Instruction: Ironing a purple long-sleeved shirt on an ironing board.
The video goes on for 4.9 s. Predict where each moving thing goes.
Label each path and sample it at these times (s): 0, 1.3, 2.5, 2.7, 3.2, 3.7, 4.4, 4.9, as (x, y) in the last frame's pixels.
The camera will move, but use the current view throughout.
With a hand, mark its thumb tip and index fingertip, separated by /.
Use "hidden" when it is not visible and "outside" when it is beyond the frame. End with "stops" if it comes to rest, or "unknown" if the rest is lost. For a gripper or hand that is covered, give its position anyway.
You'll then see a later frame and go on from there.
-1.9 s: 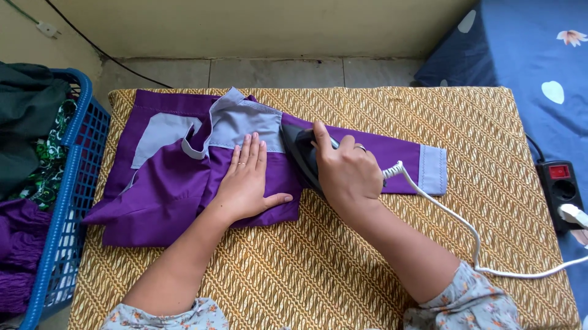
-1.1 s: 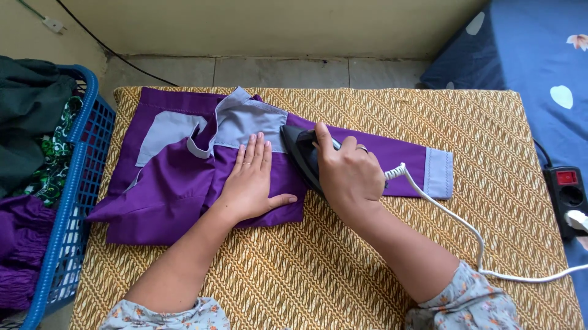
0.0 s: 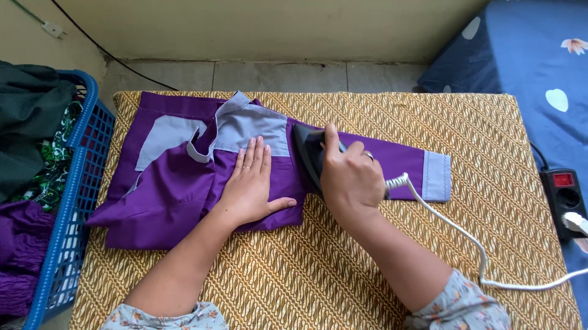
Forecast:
black electric iron with white cord: (328, 165) (338, 185) (367, 198) (365, 187) (368, 142) (372, 175) (415, 176) (413, 168)
left hand: (293, 205)/(264, 144) (293, 205)/(263, 144) (296, 205)/(265, 146) (302, 203)/(276, 148) (306, 203)/(307, 167) stops
right hand: (337, 148)/(332, 125) (338, 171)/(340, 149) (366, 188)/(371, 166) (366, 174)/(370, 153) (366, 119)/(371, 101) (376, 155)/(380, 131) (419, 156)/(429, 137) (415, 145)/(426, 127)

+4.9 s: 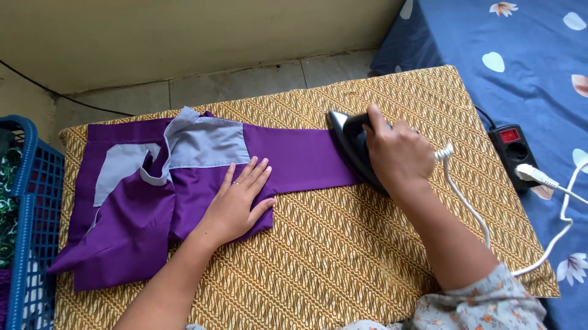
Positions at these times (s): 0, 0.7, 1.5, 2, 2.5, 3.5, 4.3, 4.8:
purple long-sleeved shirt with grey trim: (185, 189) (185, 189) (185, 189) (185, 189) (185, 189) (189, 193) (195, 188) (212, 182)
black electric iron with white cord: (366, 149) (365, 147) (392, 157) (417, 130) (433, 118) (455, 116) stops
left hand: (273, 202)/(269, 168) (272, 202)/(269, 167) (273, 202)/(270, 166) (274, 202)/(270, 167) (272, 202)/(269, 166) (199, 195)/(167, 180) (167, 193)/(156, 195) (126, 191)/(119, 188)
right hand: (366, 129)/(373, 110) (368, 123)/(375, 105) (396, 138)/(404, 119) (424, 107)/(435, 88) (439, 93)/(453, 73) (389, 134)/(392, 126) (323, 148)/(328, 129) (340, 133)/(347, 128)

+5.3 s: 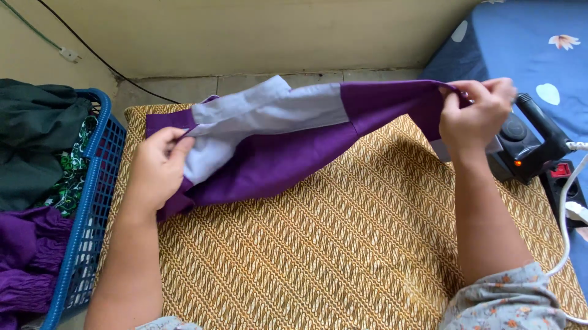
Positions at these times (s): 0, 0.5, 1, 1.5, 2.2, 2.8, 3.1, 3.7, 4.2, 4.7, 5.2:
purple long-sleeved shirt with grey trim: (276, 147) (273, 135) (284, 186) (280, 196) (279, 198) (279, 198) (281, 192) (286, 183) (283, 178) (282, 160) (315, 110)
left hand: (189, 140)/(189, 137) (308, 171)/(326, 146) (294, 292)/(326, 281) (272, 183)/(267, 181) (273, 180)/(280, 171) (267, 173)/(267, 165) (258, 169)/(258, 161) (308, 286)/(316, 252) (283, 249)/(292, 239) (272, 207)/(273, 200) (291, 64)/(311, 65)
right hand: (447, 93)/(446, 92) (305, 191)/(306, 174) (380, 161)/(376, 155) (283, 190)/(277, 180) (290, 175)/(285, 172) (307, 189)/(299, 179) (341, 196)/(338, 193) (353, 182)/(347, 177) (355, 179)/(343, 167) (372, 131)/(367, 118) (306, 183)/(313, 154)

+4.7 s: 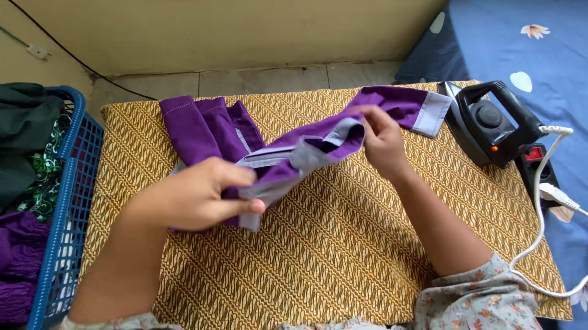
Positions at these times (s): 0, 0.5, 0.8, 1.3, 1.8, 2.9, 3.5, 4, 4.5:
purple long-sleeved shirt with grey trim: (266, 156) (295, 102) (305, 80) (328, 86) (267, 61) (303, 156) outside (301, 152) (302, 171)
left hand: (256, 204)/(258, 196) (265, 54)/(286, 55) (236, 5)/(262, 17) (259, 19)/(286, 47) outside (197, 201)/(200, 174) (134, 18)/(136, 4) (162, 219)/(186, 196) (180, 210)/(187, 203)
right hand: (356, 123)/(351, 111) (291, 178)/(297, 148) (303, 159)/(301, 151) (251, 173)/(264, 135) (359, 101)/(366, 87) (395, 172)/(405, 165) (451, 1)/outside (438, 135)/(440, 134) (410, 176)/(410, 169)

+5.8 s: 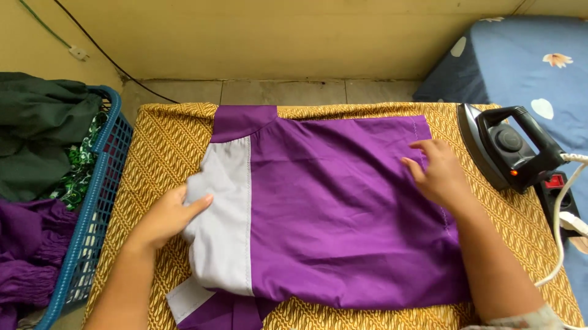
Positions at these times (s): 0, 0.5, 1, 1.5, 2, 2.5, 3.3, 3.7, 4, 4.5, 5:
black electric iron with white cord: (504, 148) (504, 148) (504, 148) (504, 148) (504, 148) (504, 148) (513, 145) (508, 145) (475, 152) (458, 139) (455, 144)
left hand: (210, 200)/(212, 190) (205, 151)/(196, 149) (225, 100)/(226, 99) (227, 105)/(218, 112) (270, 131)/(262, 112) (295, 173)/(279, 133) (220, 148)/(211, 127) (212, 157)/(202, 148) (208, 156)/(201, 150) (247, 173)/(240, 141) (257, 190)/(250, 149)
right hand: (405, 161)/(414, 147) (403, 126)/(403, 118) (400, 125)/(404, 117) (406, 116)/(410, 113) (372, 131)/(380, 115) (347, 165)/(358, 131) (510, 125)/(534, 118) (507, 125)/(521, 108) (478, 134)/(487, 112) (461, 126)/(456, 98) (459, 133)/(454, 105)

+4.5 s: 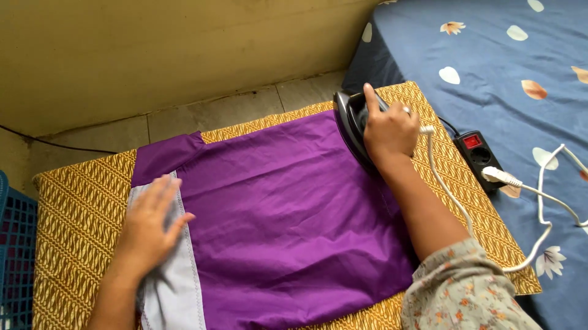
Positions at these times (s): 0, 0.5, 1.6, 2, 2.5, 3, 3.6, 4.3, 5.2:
black electric iron with white cord: (369, 133) (368, 139) (365, 113) (373, 164) (354, 145) (336, 123) (367, 176) (349, 121) (376, 181)
left hand: (185, 214)/(168, 182) (203, 227)/(184, 186) (206, 231)/(187, 184) (206, 236)/(190, 186) (206, 237)/(189, 187) (207, 238)/(188, 191) (207, 236)/(190, 187) stops
right hand: (380, 112)/(368, 88) (380, 120)/(369, 95) (373, 92)/(362, 69) (384, 148)/(372, 123) (366, 126)/(349, 102) (345, 103)/(328, 81) (378, 159)/(366, 134) (360, 101)/(346, 78) (386, 165)/(377, 142)

